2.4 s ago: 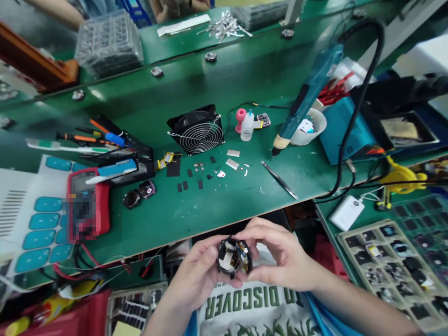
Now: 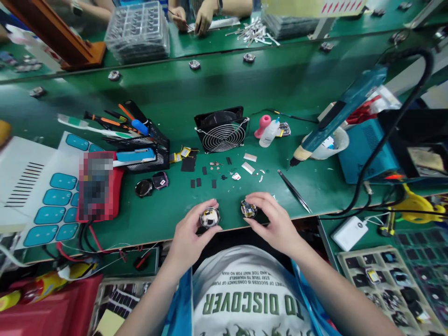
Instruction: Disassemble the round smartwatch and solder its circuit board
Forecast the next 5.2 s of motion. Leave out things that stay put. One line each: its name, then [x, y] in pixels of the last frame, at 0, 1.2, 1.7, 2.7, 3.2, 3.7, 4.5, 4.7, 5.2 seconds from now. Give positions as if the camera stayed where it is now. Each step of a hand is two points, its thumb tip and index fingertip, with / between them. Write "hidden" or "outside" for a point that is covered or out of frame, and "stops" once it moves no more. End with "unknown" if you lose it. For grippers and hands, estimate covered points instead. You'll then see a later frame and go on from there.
round smartwatch half with circuit board: [209, 217] [160, 209] stops
round black smartwatch casing half with flex cables: [249, 209] [205, 215] [215, 217] [237, 215] stops
black tweezers: [295, 191] [289, 190] [288, 210] [266, 247] [268, 247] [267, 248] [269, 240] [266, 239] [267, 243]
left hand: [220, 225]/[215, 202] [195, 229]/[202, 204] [212, 223]/[221, 208] [230, 221]/[234, 202] [234, 222]/[238, 205] [237, 222]/[240, 207] [236, 222]/[240, 204] stops
right hand: [247, 217]/[243, 203] [285, 191]/[293, 197] [272, 210]/[271, 211] [245, 237]/[245, 244] [248, 239]/[245, 246] [245, 239]/[241, 244] [250, 235]/[248, 240] [248, 235]/[245, 238] [249, 236]/[242, 237]

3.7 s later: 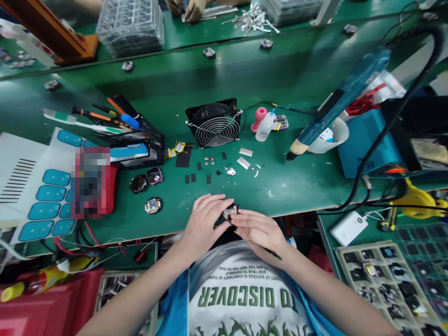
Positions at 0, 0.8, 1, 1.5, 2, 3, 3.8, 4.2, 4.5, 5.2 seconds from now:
black tweezers: [259, 244] [261, 235] [259, 233] [261, 237] [256, 231] [255, 230] [254, 235] [253, 238] [254, 238] [280, 217]
left hand: [230, 218]/[233, 203] [230, 218]/[233, 200] [229, 217]/[232, 200] [231, 217]/[233, 200] [230, 217]/[234, 199] [232, 218]/[235, 198] [231, 218]/[235, 198] [230, 217]/[235, 199] [231, 218]/[235, 197] [232, 221]/[234, 194]
right hand: [238, 235]/[234, 240] [242, 231]/[239, 235] [240, 231]/[236, 234] [241, 232]/[234, 233] [240, 232]/[237, 232] [239, 230]/[237, 231] [241, 234]/[237, 233] [237, 235]/[234, 236] [238, 229]/[235, 232] [267, 206]/[265, 204]

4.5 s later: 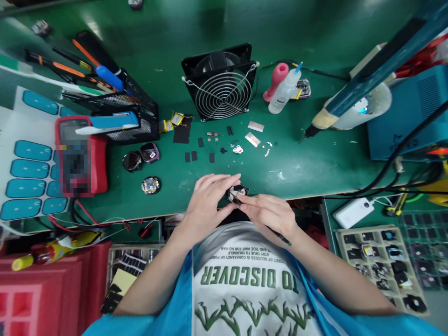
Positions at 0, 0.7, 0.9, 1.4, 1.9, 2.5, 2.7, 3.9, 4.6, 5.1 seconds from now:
black tweezers: [265, 224] [302, 202] [285, 208] [262, 221] [266, 220] [288, 217] [267, 233] [279, 224] [268, 229] [269, 220]
left hand: [235, 200]/[241, 178] [236, 203]/[240, 174] [237, 202]/[240, 175] [233, 200]/[241, 176] [238, 201]/[240, 175] [239, 221]/[237, 197] [225, 232]/[227, 234] [243, 200]/[240, 187] [241, 196]/[242, 193] [239, 197]/[243, 194]
right hand: [243, 212]/[241, 216] [279, 189]/[278, 187] [264, 203]/[263, 203] [245, 216]/[239, 214] [247, 209]/[239, 210] [263, 218]/[267, 219] [241, 241]/[243, 237] [264, 210]/[261, 216] [256, 212]/[247, 210] [254, 204]/[249, 211]

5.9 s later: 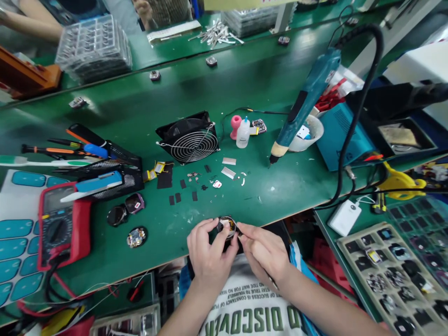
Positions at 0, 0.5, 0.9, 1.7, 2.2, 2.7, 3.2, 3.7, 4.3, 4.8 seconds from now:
black tweezers: [257, 259] [257, 259] [257, 259] [257, 250] [259, 244] [272, 232] [266, 236] [264, 238] [256, 228] [242, 225]
left hand: [229, 232]/[229, 229] [228, 232]/[228, 230] [229, 232]/[229, 230] [229, 231]/[229, 227] [228, 233]/[229, 228] [225, 240]/[226, 229] [224, 237]/[218, 242] [226, 237]/[224, 226] [226, 238]/[221, 233] [226, 239]/[218, 248]
right hand: [245, 241]/[235, 246] [244, 239]/[234, 240] [243, 239]/[234, 240] [243, 239]/[240, 245] [242, 233]/[241, 245] [254, 233]/[254, 234] [248, 236]/[246, 237] [246, 235]/[245, 239] [241, 227]/[241, 233] [226, 225]/[228, 229]

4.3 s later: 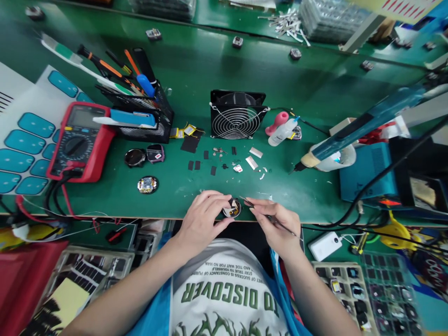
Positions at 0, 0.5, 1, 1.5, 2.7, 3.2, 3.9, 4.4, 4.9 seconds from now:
round black smartwatch casing half with flex cables: [232, 207] [232, 209] [235, 207] [239, 207] stops
black tweezers: [269, 217] [270, 206] [278, 243] [277, 240] [265, 246] [262, 245] [265, 248] [264, 242] [273, 237]
left hand: [231, 217]/[230, 210] [231, 218]/[222, 221] [212, 251]/[202, 262] [238, 216]/[241, 203] [242, 214]/[242, 212] stops
right hand: [254, 211]/[253, 216] [251, 202]/[255, 205] [251, 241]/[258, 243] [259, 226]/[261, 223] [255, 224]/[249, 222] [254, 224]/[247, 222] [254, 226]/[248, 224] [252, 224]/[247, 224] [256, 227]/[255, 228]

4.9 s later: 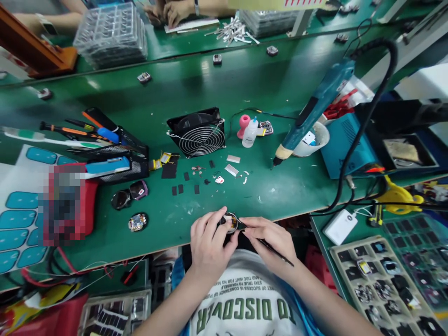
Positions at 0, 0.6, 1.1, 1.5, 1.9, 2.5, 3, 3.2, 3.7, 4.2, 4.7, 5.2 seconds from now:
round black smartwatch casing half with flex cables: [229, 222] [225, 222] [225, 223] [226, 225] [226, 225] [221, 221] stops
black tweezers: [265, 243] [262, 247] [255, 254] [250, 261] [250, 257] [253, 236] [251, 234] [258, 229] [257, 229] [257, 230] [254, 228] [251, 236]
left hand: [232, 228]/[232, 224] [227, 229]/[228, 224] [230, 228]/[227, 225] [230, 228]/[228, 227] [230, 227]/[228, 227] [223, 230]/[225, 227] [222, 230]/[225, 226] [222, 229]/[225, 224] [221, 229]/[225, 224] [222, 230]/[224, 226] [221, 230]/[224, 226] [223, 227]/[223, 224]
right hand: [247, 236]/[245, 239] [245, 237]/[243, 244] [243, 241]/[240, 249] [240, 238]/[232, 243] [241, 238]/[232, 240] [241, 229]/[240, 240] [237, 227]/[239, 240] [240, 227]/[244, 233] [240, 228]/[241, 229] [240, 225]/[239, 231] [238, 226]/[238, 229] [240, 229]/[237, 235]

